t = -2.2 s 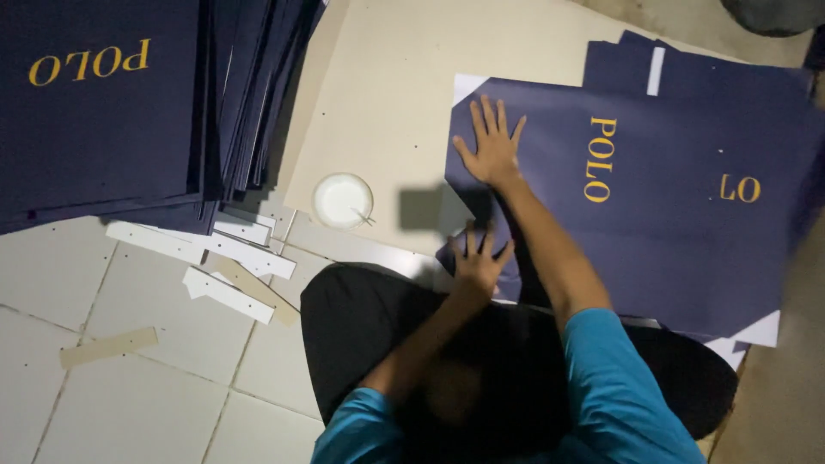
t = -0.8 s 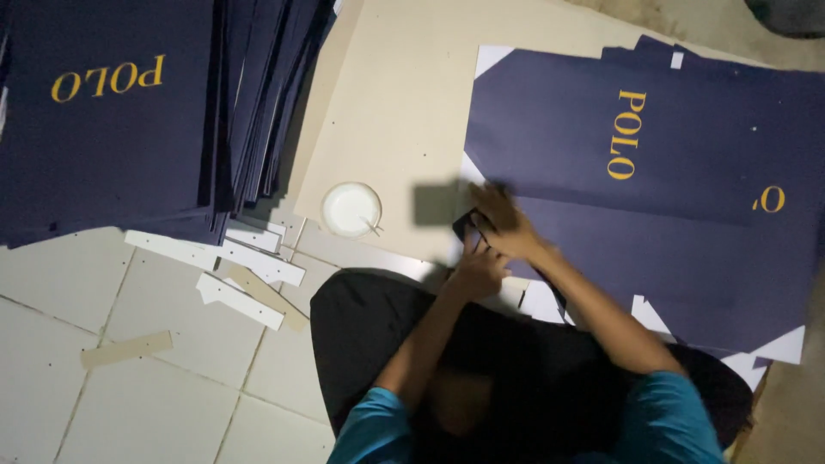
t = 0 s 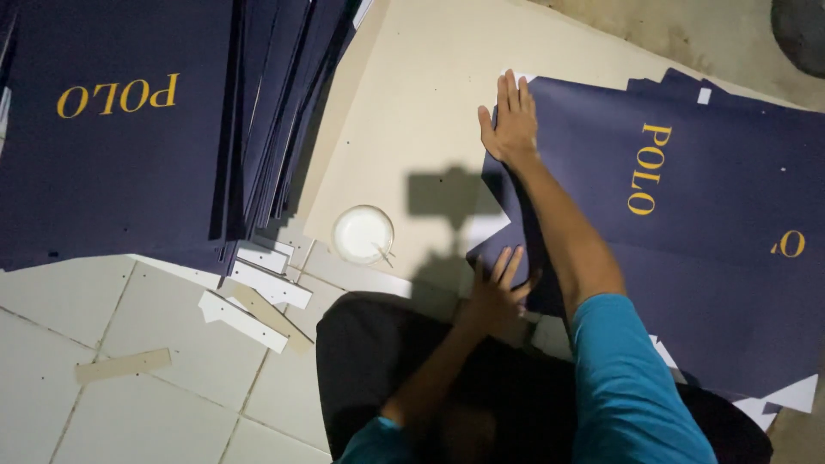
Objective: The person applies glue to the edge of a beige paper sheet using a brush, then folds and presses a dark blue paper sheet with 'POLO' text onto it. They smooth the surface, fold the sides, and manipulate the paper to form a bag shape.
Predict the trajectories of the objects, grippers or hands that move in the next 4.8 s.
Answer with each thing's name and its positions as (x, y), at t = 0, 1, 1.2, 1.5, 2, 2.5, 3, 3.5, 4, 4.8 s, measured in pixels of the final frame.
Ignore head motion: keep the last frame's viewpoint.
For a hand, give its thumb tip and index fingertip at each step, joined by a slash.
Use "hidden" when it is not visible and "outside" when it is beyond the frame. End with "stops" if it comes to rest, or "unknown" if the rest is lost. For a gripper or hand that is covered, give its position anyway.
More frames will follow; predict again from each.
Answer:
dark blue POLO paper bag: (629, 217) (605, 226) (596, 237) (594, 231) (585, 231) (574, 247) (560, 244) (561, 243) (558, 241) (553, 250)
left hand: (528, 306)/(540, 272) (503, 325)/(515, 288) (495, 269)/(490, 259) (517, 136)/(516, 105) (505, 124)/(495, 96) (500, 154)/(519, 137) (574, 349)/(603, 324) (578, 360)/(604, 330) (587, 363)/(610, 329) (585, 262)/(633, 192)
right hand: (482, 106)/(503, 75) (542, 119)/(547, 90) (520, 135)/(520, 114) (518, 135)/(517, 107) (588, 136)/(588, 106) (650, 157)/(651, 145) (601, 336)/(596, 322) (612, 335)/(604, 328) (607, 227)/(618, 194) (623, 169)/(626, 148)

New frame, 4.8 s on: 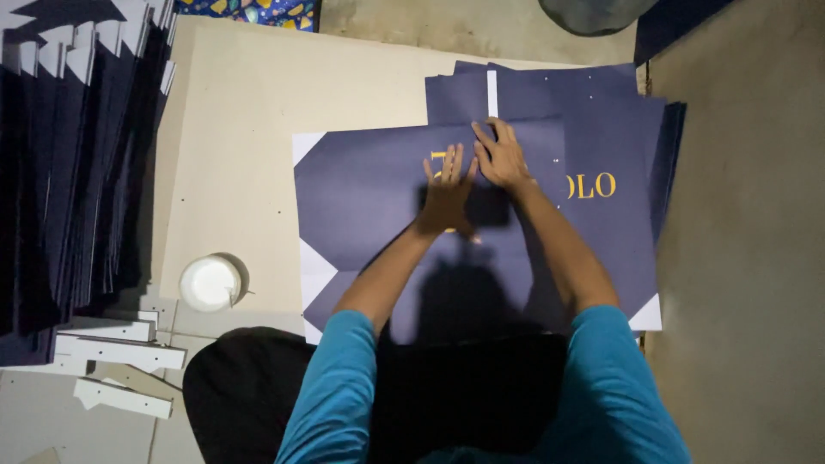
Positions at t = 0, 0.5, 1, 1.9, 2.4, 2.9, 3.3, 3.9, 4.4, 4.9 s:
dark blue POLO paper bag: (436, 232) (430, 230) (433, 207) (437, 201) (438, 194) (441, 152) (550, 205) (533, 218) (556, 178) (492, 118)
left hand: (468, 235)/(478, 161) (461, 198)/(477, 156) (484, 170)/(478, 110) (320, 111)/(299, 85) (391, 106)/(387, 83) (412, 54)/(410, 58) (538, 282)/(541, 284) (437, 204)/(437, 225) (414, 172)/(407, 163) (354, 204)/(346, 168)
right hand: (475, 143)/(472, 124) (545, 121)/(546, 110) (533, 111)/(563, 97) (539, 103)/(569, 86) (547, 89)/(560, 84) (536, 199)/(545, 173) (575, 192)/(614, 163) (603, 223)/(625, 186) (685, 242)/(713, 209) (664, 199)/(698, 186)

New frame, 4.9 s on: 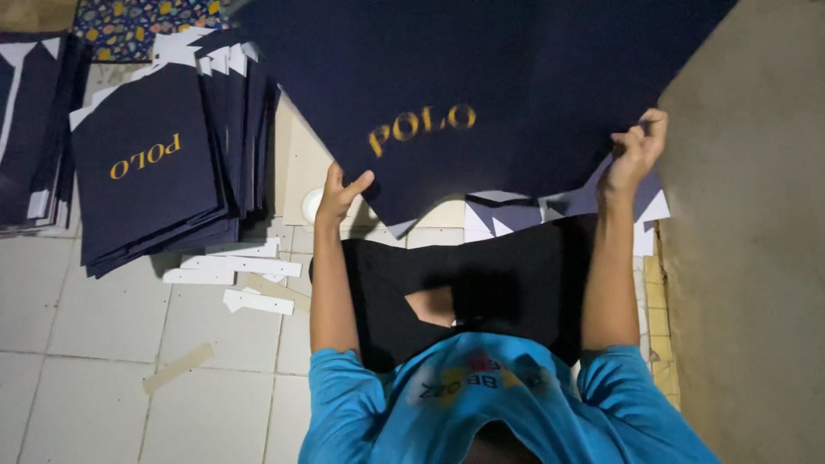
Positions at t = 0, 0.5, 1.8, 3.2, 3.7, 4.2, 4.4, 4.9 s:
dark blue POLO paper bag: (470, 90) (451, 150) (458, 118) (500, 103) (489, 95) (470, 105) (470, 102) (435, 116)
left hand: (373, 174)/(364, 148) (352, 162)/(339, 134) (374, 143)/(376, 94) (464, 159)/(463, 139) (440, 156)/(442, 158) (451, 141)/(433, 161) (441, 140)/(421, 161) (398, 143)/(387, 158)
right hand: (616, 135)/(639, 119) (570, 115)/(582, 86) (471, 99)/(501, 80) (496, 180)/(518, 125) (487, 164)/(529, 154) (522, 142)/(542, 104) (532, 115)/(539, 99) (488, 112)/(496, 63)

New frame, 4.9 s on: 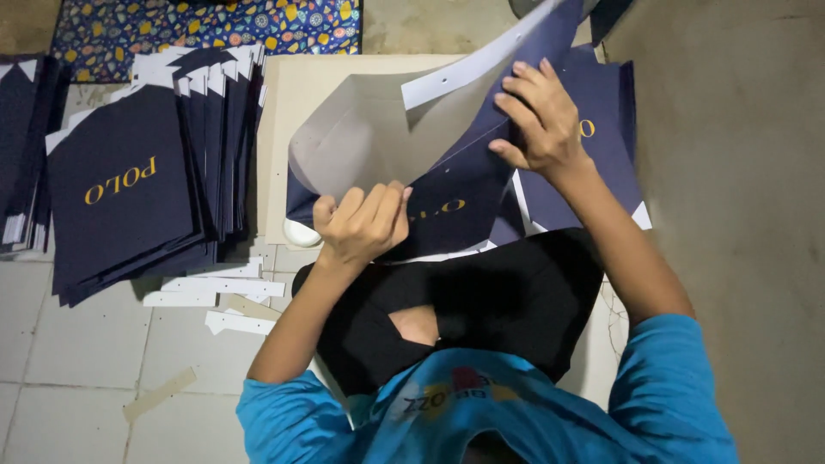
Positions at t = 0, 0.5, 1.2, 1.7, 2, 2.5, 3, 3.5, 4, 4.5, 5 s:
dark blue POLO paper bag: (438, 155) (427, 173) (496, 147) (479, 127) (476, 132) (467, 132) (452, 139) (424, 142) (391, 185) stops
left hand: (402, 186)/(390, 199) (397, 192)/(383, 197) (429, 227)/(408, 182) (436, 163)/(409, 140) (453, 180)/(414, 176) (454, 199)/(434, 197) (417, 224)/(392, 153) (441, 153)/(408, 158) (449, 196)/(405, 167) (426, 193)/(423, 183) (438, 199)/(425, 164)
right hand: (493, 149)/(500, 99) (505, 141)/(528, 137) (538, 187)/(556, 177) (557, 139)/(586, 115) (479, 215)/(475, 161) (455, 207)/(472, 188) (497, 242)/(543, 208) (512, 202)/(513, 125) (456, 210)/(460, 144) (462, 215)/(461, 160) (454, 185)/(468, 160)

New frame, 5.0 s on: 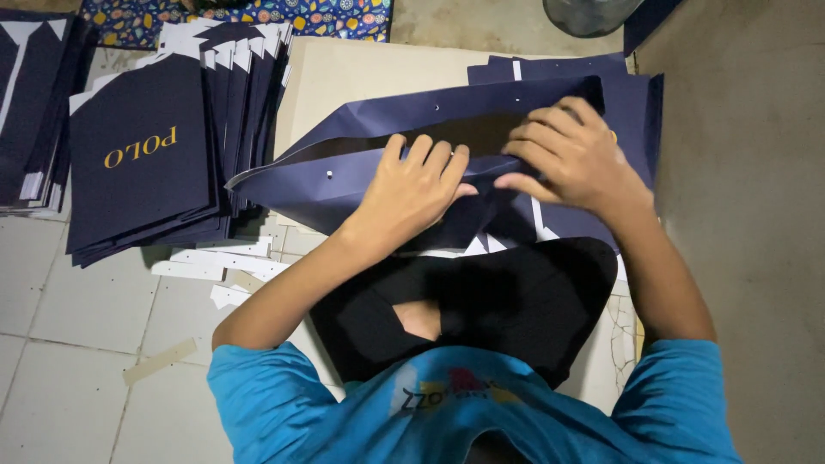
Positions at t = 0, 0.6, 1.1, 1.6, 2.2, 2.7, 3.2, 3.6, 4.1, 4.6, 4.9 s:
dark blue POLO paper bag: (432, 165) (431, 159) (427, 161) (422, 160) (453, 153) (462, 143) (487, 136) (524, 144) (539, 123) (530, 123) (530, 121)
left hand: (473, 188)/(464, 152) (468, 195)/(439, 162) (440, 148)/(431, 157) (445, 151)/(433, 119) (424, 198)/(417, 144) (431, 187)/(417, 192) (377, 183)/(416, 170) (489, 131)/(497, 135) (429, 103)/(423, 131) (451, 167)/(445, 154) (473, 176)/(462, 140)
right hand: (492, 176)/(508, 152) (477, 207)/(511, 174) (454, 181)/(460, 136) (428, 185)/(450, 148) (431, 180)/(438, 141) (440, 183)/(478, 167) (539, 183)/(555, 167) (589, 165)/(593, 156) (652, 111)/(666, 122) (565, 186)/(579, 169) (530, 200)/(552, 156)

